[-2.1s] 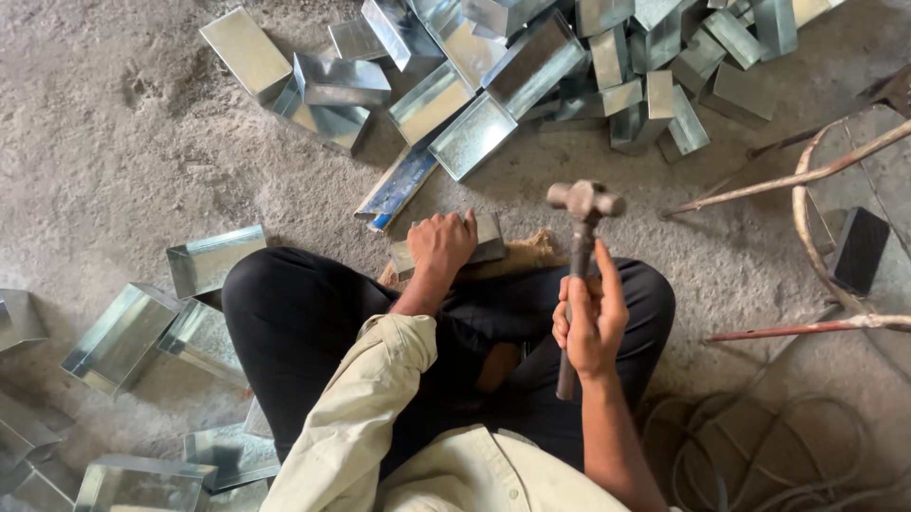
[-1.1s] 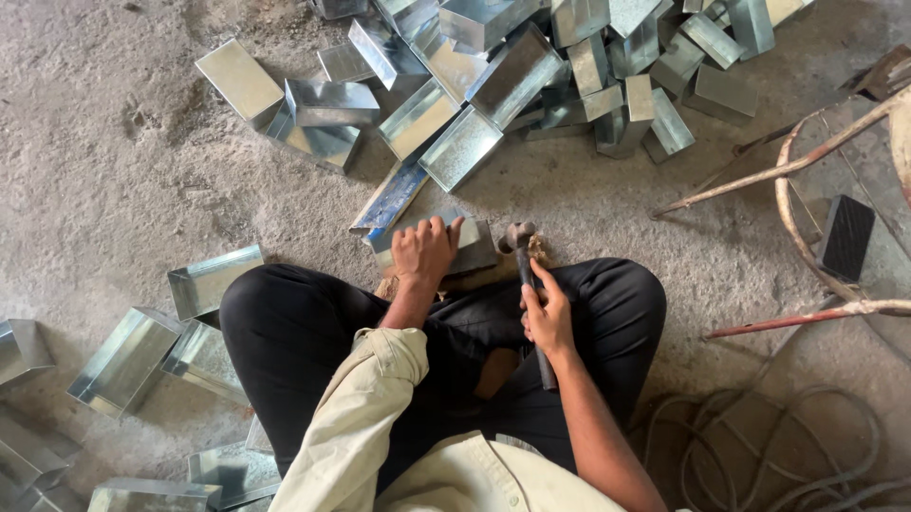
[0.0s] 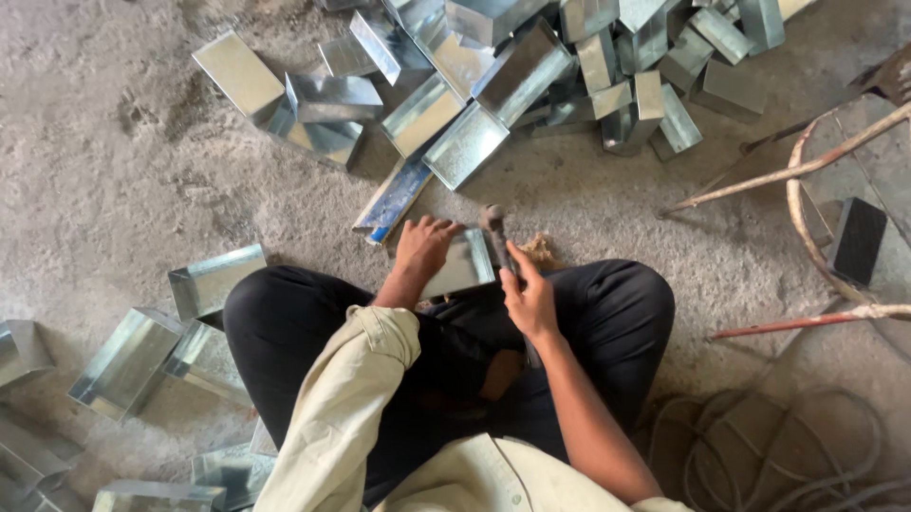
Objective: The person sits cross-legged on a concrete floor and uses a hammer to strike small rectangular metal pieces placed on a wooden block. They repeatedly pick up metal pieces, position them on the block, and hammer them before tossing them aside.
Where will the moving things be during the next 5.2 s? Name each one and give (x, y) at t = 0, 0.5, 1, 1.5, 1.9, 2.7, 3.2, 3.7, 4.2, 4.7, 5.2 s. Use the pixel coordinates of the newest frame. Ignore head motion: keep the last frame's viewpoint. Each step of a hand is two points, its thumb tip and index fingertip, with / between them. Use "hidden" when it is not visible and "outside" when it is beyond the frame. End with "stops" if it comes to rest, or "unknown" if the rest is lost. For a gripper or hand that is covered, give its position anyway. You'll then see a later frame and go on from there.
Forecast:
ball-peen hammer: (508, 265) (531, 249) (556, 246) (493, 244) (545, 247) (565, 254) (538, 267) (531, 293) (556, 310) (579, 296) (515, 316)
rectangular sheet-metal box: (444, 265) (435, 243) (474, 221) (474, 225) (436, 249) (425, 231) (431, 226) (434, 244) (489, 229) (476, 236) (476, 234)
left hand: (440, 245)/(462, 226) (457, 235)/(457, 225) (459, 247)/(448, 214) (469, 245)/(457, 214) (463, 239)/(464, 230) (471, 268)/(453, 243) (462, 239)/(451, 235) (460, 216)/(448, 238) (445, 208)/(454, 247) (441, 223)/(450, 253) (437, 222)/(446, 249)
right hand: (502, 271)/(507, 240) (528, 267)/(532, 233) (557, 286)/(572, 241) (494, 272)/(499, 234) (548, 277)/(560, 236) (561, 283)/(577, 251) (536, 288)/(545, 256) (523, 300)/(529, 274) (556, 338)/(566, 301) (573, 346)/(608, 299) (513, 335)/(521, 296)

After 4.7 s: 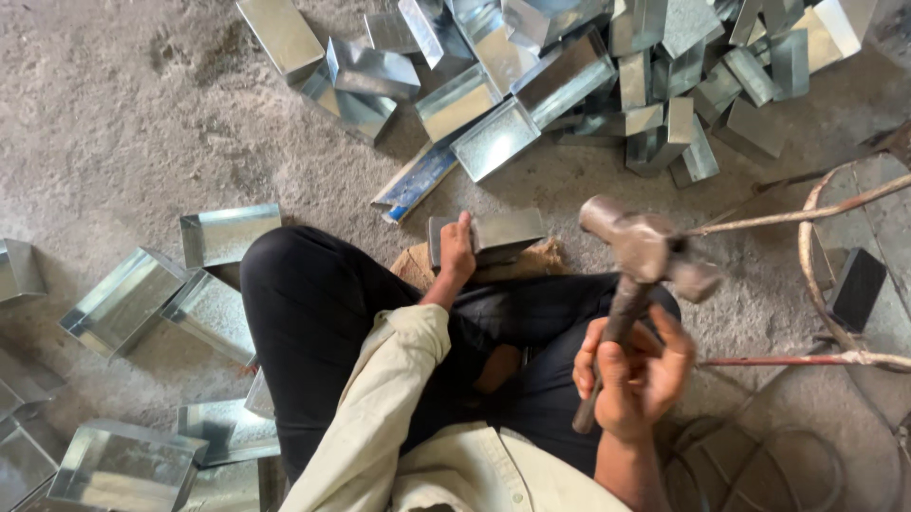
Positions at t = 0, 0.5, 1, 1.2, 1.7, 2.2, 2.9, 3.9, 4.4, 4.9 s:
ball-peen hammer: (626, 302) (544, 314) (519, 275) (516, 279) (531, 278) (527, 278) (553, 270) (560, 254) (566, 257) (699, 273)
rectangular sheet-metal box: (503, 230) (505, 228) (411, 225) (416, 193) (383, 111) outside stops
rectangular sheet-metal box: (212, 316) (212, 316) (212, 316) (212, 316) (212, 316) (235, 323) (426, 167) (476, 242) (478, 231) (518, 228)
left hand: (468, 213)/(472, 244) (468, 211)/(471, 239) (442, 232)/(438, 217) (423, 159)/(421, 152) (245, 195)/(191, 173) (244, 341)/(221, 348) (363, 157)/(367, 142) (474, 221)/(492, 202) (492, 225)/(497, 213) (492, 235)/(484, 202)
right hand: (612, 350)/(656, 308) (539, 332)/(551, 295) (501, 280)/(520, 260) (505, 280)/(524, 265) (515, 283)/(532, 265) (512, 282)/(530, 265) (539, 282)/(558, 254) (547, 274)/(569, 237) (557, 270)/(572, 235) (663, 320)/(725, 270)

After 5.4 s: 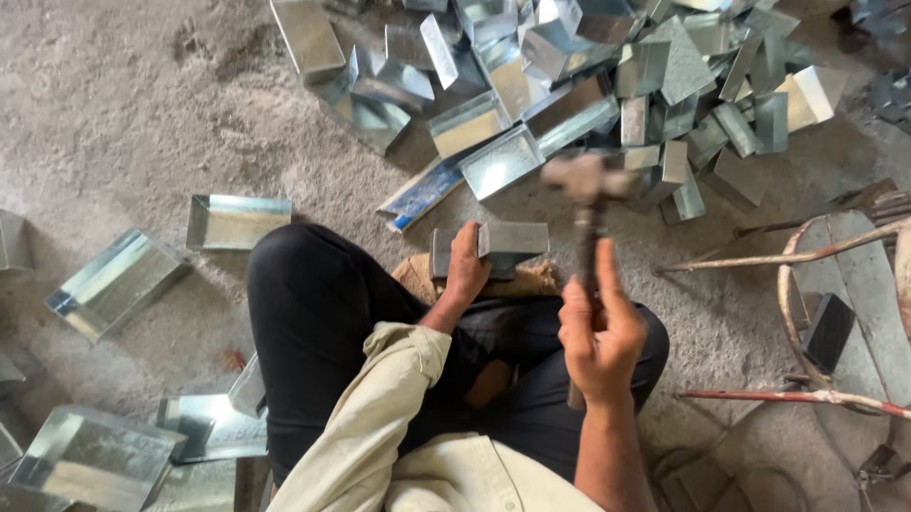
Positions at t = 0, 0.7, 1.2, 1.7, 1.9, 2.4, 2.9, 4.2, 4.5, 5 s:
ball-peen hammer: (587, 249) (540, 270) (550, 289) (580, 290) (586, 294) (532, 309) (681, 348) (578, 307) (534, 314) (532, 295)
rectangular sheet-metal box: (508, 239) (507, 237) (467, 253) (463, 257) (466, 235) (465, 237) (472, 257) (497, 235) (503, 237) (455, 240)
left hand: (483, 258)/(481, 229) (483, 254)/(483, 225) (479, 249)/(482, 239) (473, 242)/(478, 225) (490, 254)/(484, 230) (487, 271)/(476, 257) (502, 231)/(481, 249) (466, 234)/(474, 250) (469, 231)/(475, 252) (478, 252)/(481, 224)
right hand: (568, 293)/(594, 248) (532, 297)/(553, 255) (550, 302)/(568, 271) (571, 314)/(592, 278) (575, 320)/(597, 285) (525, 318)/(538, 291) (637, 363)/(673, 339) (563, 345)/(592, 310) (532, 335)/(545, 300) (525, 296)/(543, 269)

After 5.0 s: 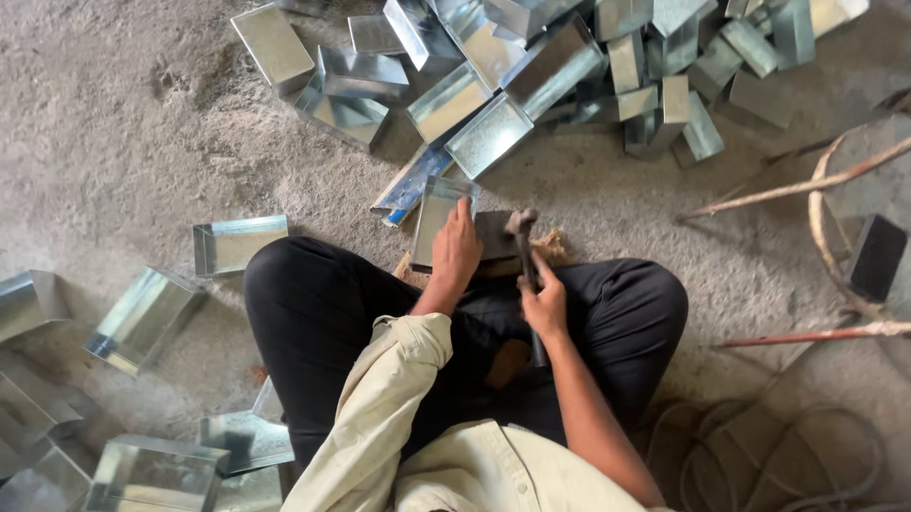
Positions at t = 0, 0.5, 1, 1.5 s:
ball-peen hammer: (528, 270) (541, 263) (551, 258) (547, 239)
rectangular sheet-metal box: (443, 225) (445, 255) (449, 239) (446, 230)
right hand: (522, 273)/(537, 242) (536, 289)/(553, 255) (543, 284)/(560, 248) (536, 262)/(549, 224)

